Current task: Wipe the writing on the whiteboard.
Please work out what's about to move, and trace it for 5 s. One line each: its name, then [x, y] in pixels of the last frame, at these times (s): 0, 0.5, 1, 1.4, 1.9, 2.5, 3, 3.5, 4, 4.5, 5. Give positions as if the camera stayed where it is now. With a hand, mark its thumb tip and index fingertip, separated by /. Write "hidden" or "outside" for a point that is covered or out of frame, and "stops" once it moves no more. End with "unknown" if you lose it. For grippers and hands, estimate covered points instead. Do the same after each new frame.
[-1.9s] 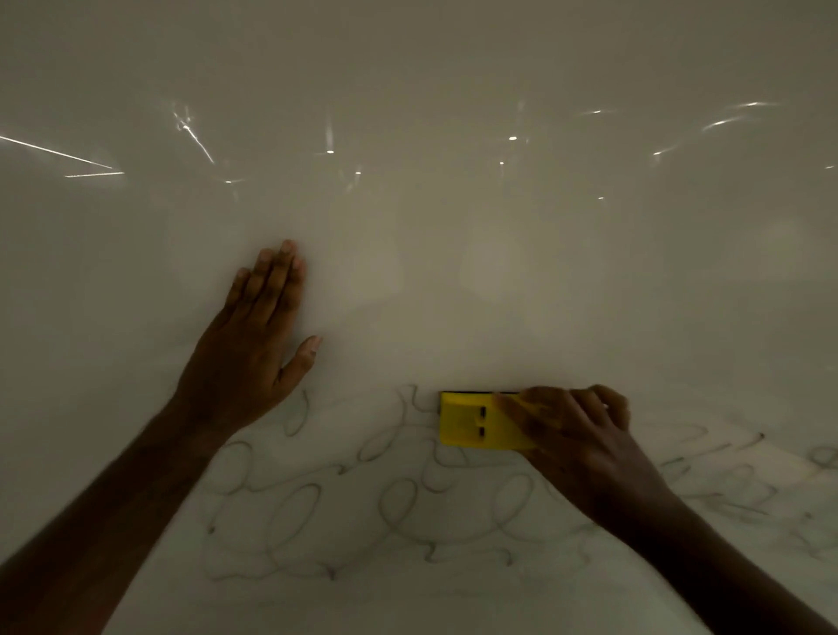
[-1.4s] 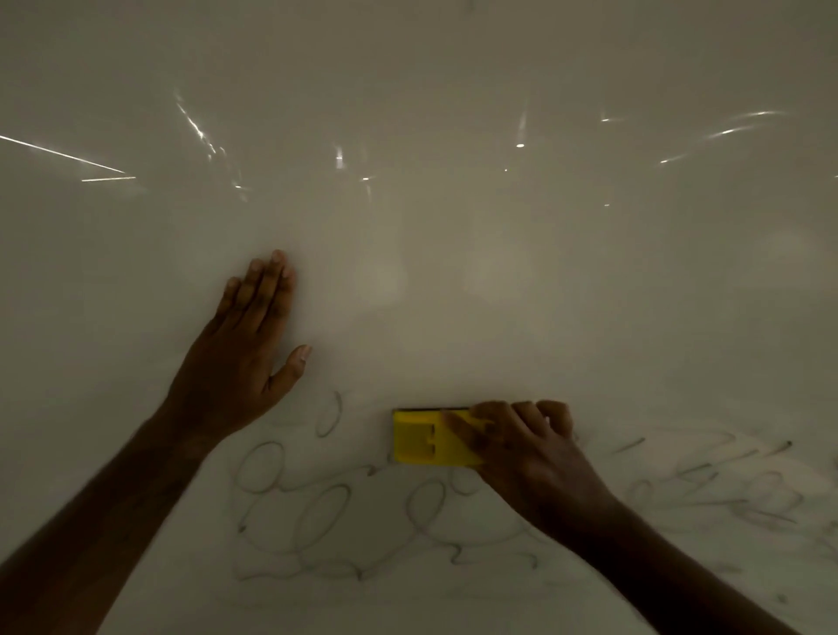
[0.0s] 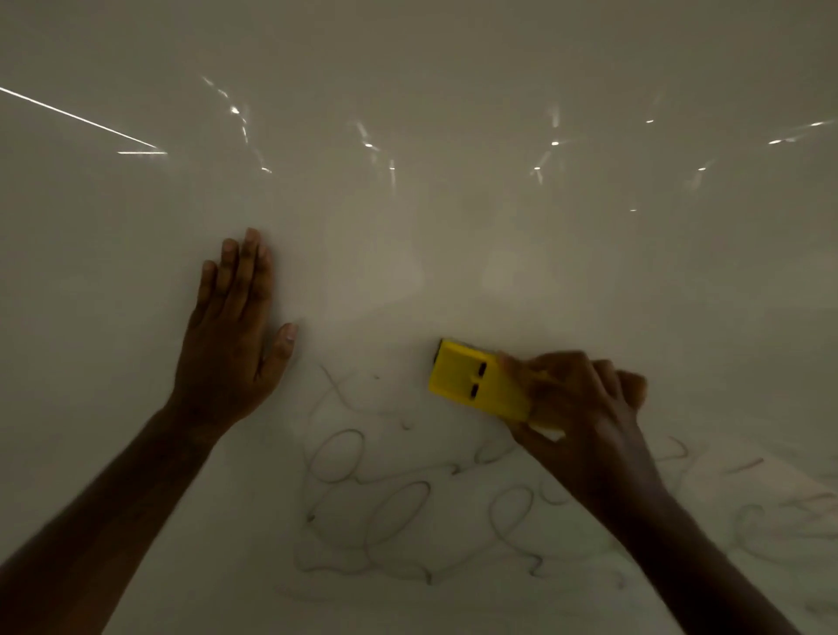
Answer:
yellow whiteboard eraser: [495, 384] [441, 408] [386, 418] [321, 418] [298, 448] [289, 490] [294, 449] [380, 396] [461, 403] [509, 436] [557, 471]
left hand: [288, 316]/[256, 249] [269, 313]/[251, 252] [246, 313]/[234, 261] [231, 318]/[226, 268] [232, 322]/[222, 273] [228, 329]/[219, 278] [228, 332]/[217, 279] [237, 337]/[215, 282] [287, 363]/[245, 300] [345, 350]/[306, 282] [422, 344]/[388, 272]
right hand: [503, 411]/[501, 353] [462, 436]/[451, 379] [406, 437]/[390, 380] [353, 447]/[332, 390] [324, 459]/[294, 418] [313, 493]/[283, 463] [323, 466]/[296, 430] [403, 416]/[396, 358] [478, 422]/[475, 368] [532, 462]/[525, 409] [586, 485]/[580, 434]

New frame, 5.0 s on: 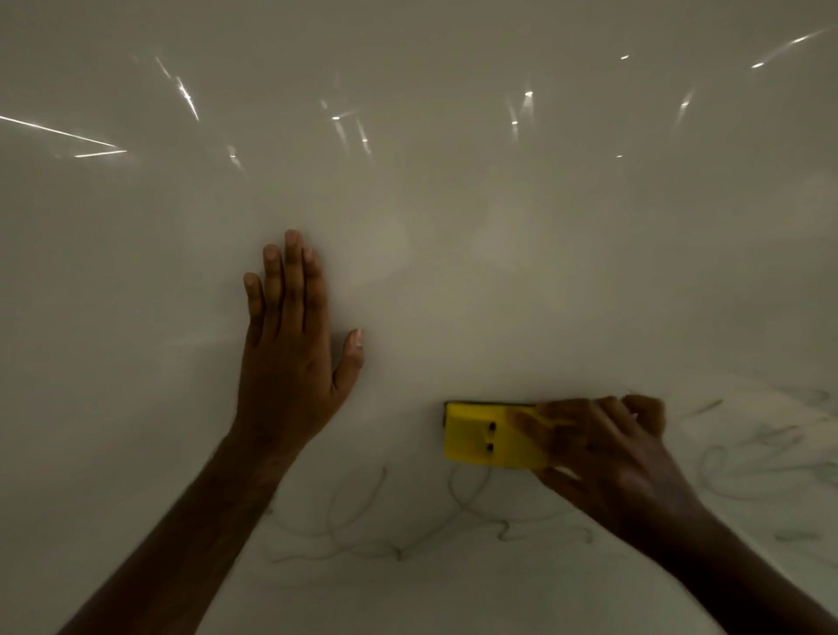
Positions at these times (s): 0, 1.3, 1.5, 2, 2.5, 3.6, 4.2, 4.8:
yellow whiteboard eraser: [507, 436] [722, 344] [644, 376] [786, 307] outside outside outside outside
left hand: [353, 321]/[301, 248] [497, 318]/[459, 240] [515, 311]/[480, 230] [579, 297]/[549, 211] [636, 286]/[621, 196] [729, 315]/[731, 222] [734, 319]/[734, 226] [740, 323]/[736, 231]
right hand: [539, 446]/[525, 396] [729, 372]/[758, 312] [658, 405]/[675, 346] [769, 349]/[814, 286] outside outside outside outside

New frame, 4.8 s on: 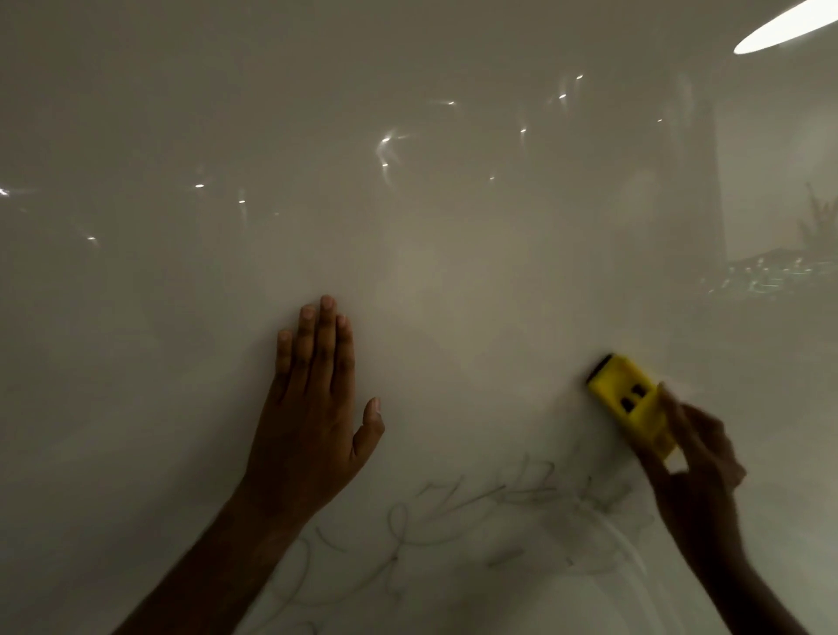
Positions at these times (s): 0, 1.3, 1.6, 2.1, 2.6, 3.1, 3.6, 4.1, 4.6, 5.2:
yellow whiteboard eraser: [636, 405] [637, 414] [567, 480] [518, 496] [436, 519] [389, 541] [319, 560] [267, 580] [181, 587] outside
left hand: [370, 391]/[334, 314] [368, 398]/[338, 319] [328, 407]/[291, 330] [177, 446]/[110, 377] [146, 483]/[76, 412] [105, 491]/[32, 421] [33, 513]/outside outside outside outside
right hand: [637, 424]/[666, 379] [622, 450]/[672, 409] [579, 516]/[603, 467] [531, 525]/[535, 475] [477, 535]/[452, 499] [430, 553]/[392, 525] [375, 566]/[332, 542] [308, 583]/[267, 556] [228, 598]/[187, 568] outside/[146, 625]

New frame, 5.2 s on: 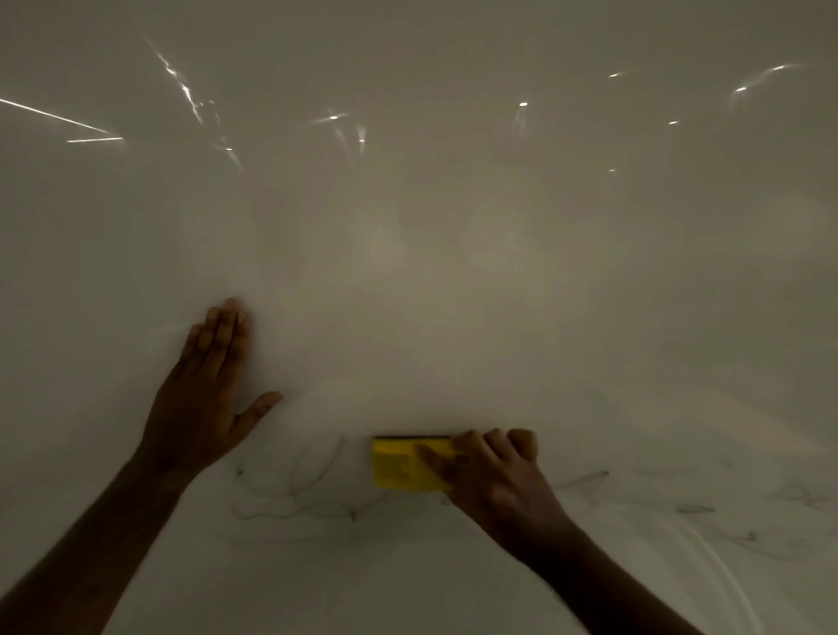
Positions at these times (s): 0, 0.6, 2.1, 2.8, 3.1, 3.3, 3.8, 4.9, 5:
yellow whiteboard eraser: [422, 463] [374, 481] [208, 502] [239, 527] [188, 482] [252, 554] [250, 494] [388, 495] [384, 453]
left hand: [273, 380]/[233, 310] [232, 395]/[190, 326] [146, 398]/[136, 345] [143, 400]/[134, 350] [143, 401]/[131, 350] [143, 400]/[129, 349] [163, 409]/[120, 361] [279, 411]/[237, 356] [296, 404]/[256, 345]
right hand: [455, 479]/[433, 445] [405, 485]/[381, 453] [235, 500]/[205, 480] [264, 515]/[233, 502] [219, 482]/[186, 462] [273, 550]/[241, 542] [284, 504]/[250, 485] [416, 496]/[390, 470] [411, 463]/[391, 422]

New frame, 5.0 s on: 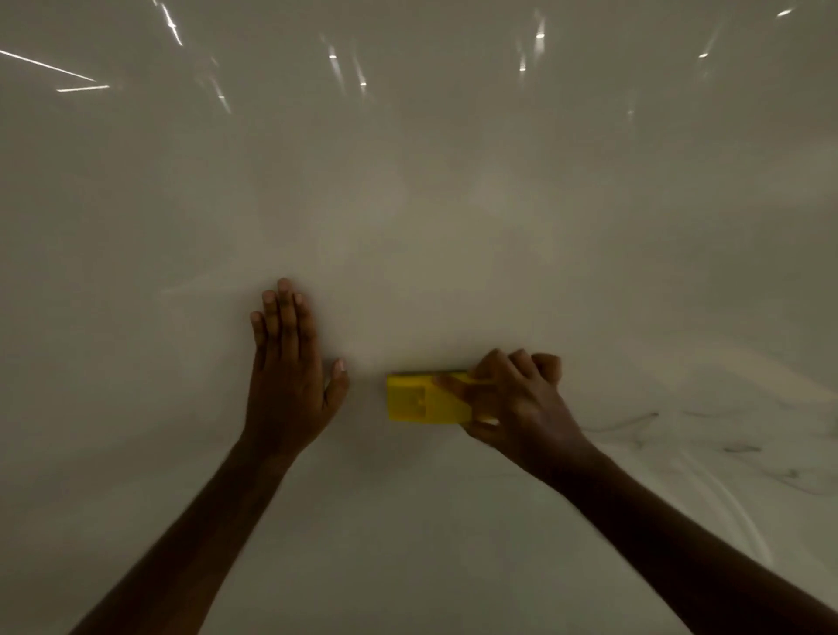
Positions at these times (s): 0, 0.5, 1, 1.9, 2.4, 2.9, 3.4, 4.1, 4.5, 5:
yellow whiteboard eraser: [435, 398] [492, 449] [509, 482] [594, 445] [607, 477] [659, 377] [705, 388] [775, 384] [725, 484] outside
left hand: [340, 352]/[297, 291] [380, 337]/[348, 269] [411, 332]/[382, 262] [482, 318]/[458, 247] [522, 304]/[497, 233] [578, 292]/[555, 220] [619, 302]/[608, 229] [646, 304]/[639, 230] [662, 319]/[659, 245] [665, 324]/[665, 247]
right hand: [461, 408]/[442, 367] [521, 443]/[493, 427] [537, 475]/[509, 462] [620, 437]/[596, 421] [636, 473]/[610, 458] [683, 391]/[680, 354] [730, 402]/[730, 361] [805, 401]/[802, 358] [755, 497]/[734, 466] [837, 454]/outside

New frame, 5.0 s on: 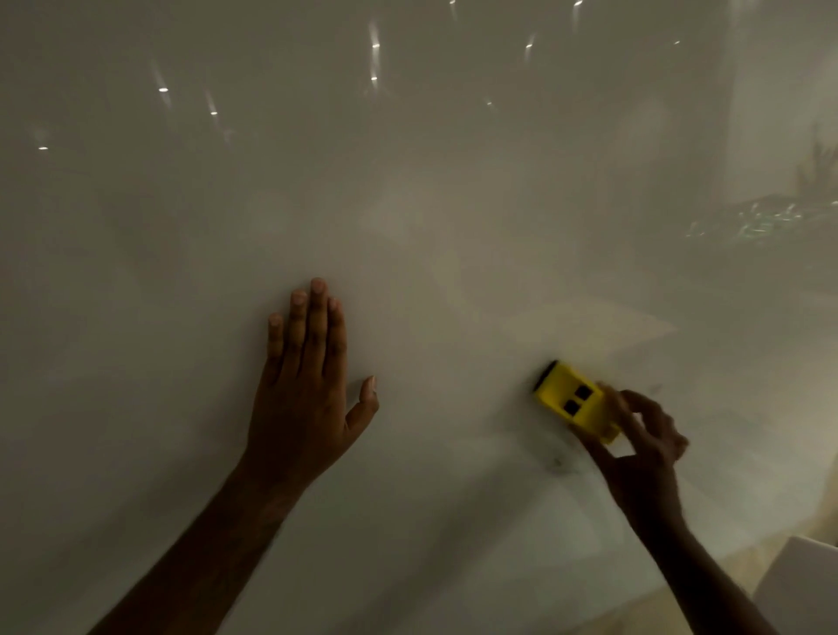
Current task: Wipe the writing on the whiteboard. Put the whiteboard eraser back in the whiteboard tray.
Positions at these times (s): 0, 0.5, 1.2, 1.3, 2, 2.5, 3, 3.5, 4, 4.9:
yellow whiteboard eraser: [583, 402] [476, 465] [485, 476] [523, 462] [646, 430] [598, 446] [497, 495] [654, 430] [609, 203] outside
left hand: [365, 366]/[322, 293] [367, 365]/[325, 294] [369, 367]/[328, 296] [370, 367]/[330, 296] [374, 368]/[332, 299] [372, 369]/[333, 298] [375, 373]/[337, 300] [346, 387]/[314, 309] [154, 358]/[67, 271] outside
right hand: [585, 431]/[606, 391] [480, 493]/[489, 447] [480, 504]/[503, 466] [519, 481]/[543, 455] [612, 458]/[647, 440] [574, 474]/[612, 451] [495, 527]/[524, 487] [626, 444]/[669, 442] [567, 215]/[629, 187] [38, 358]/outside

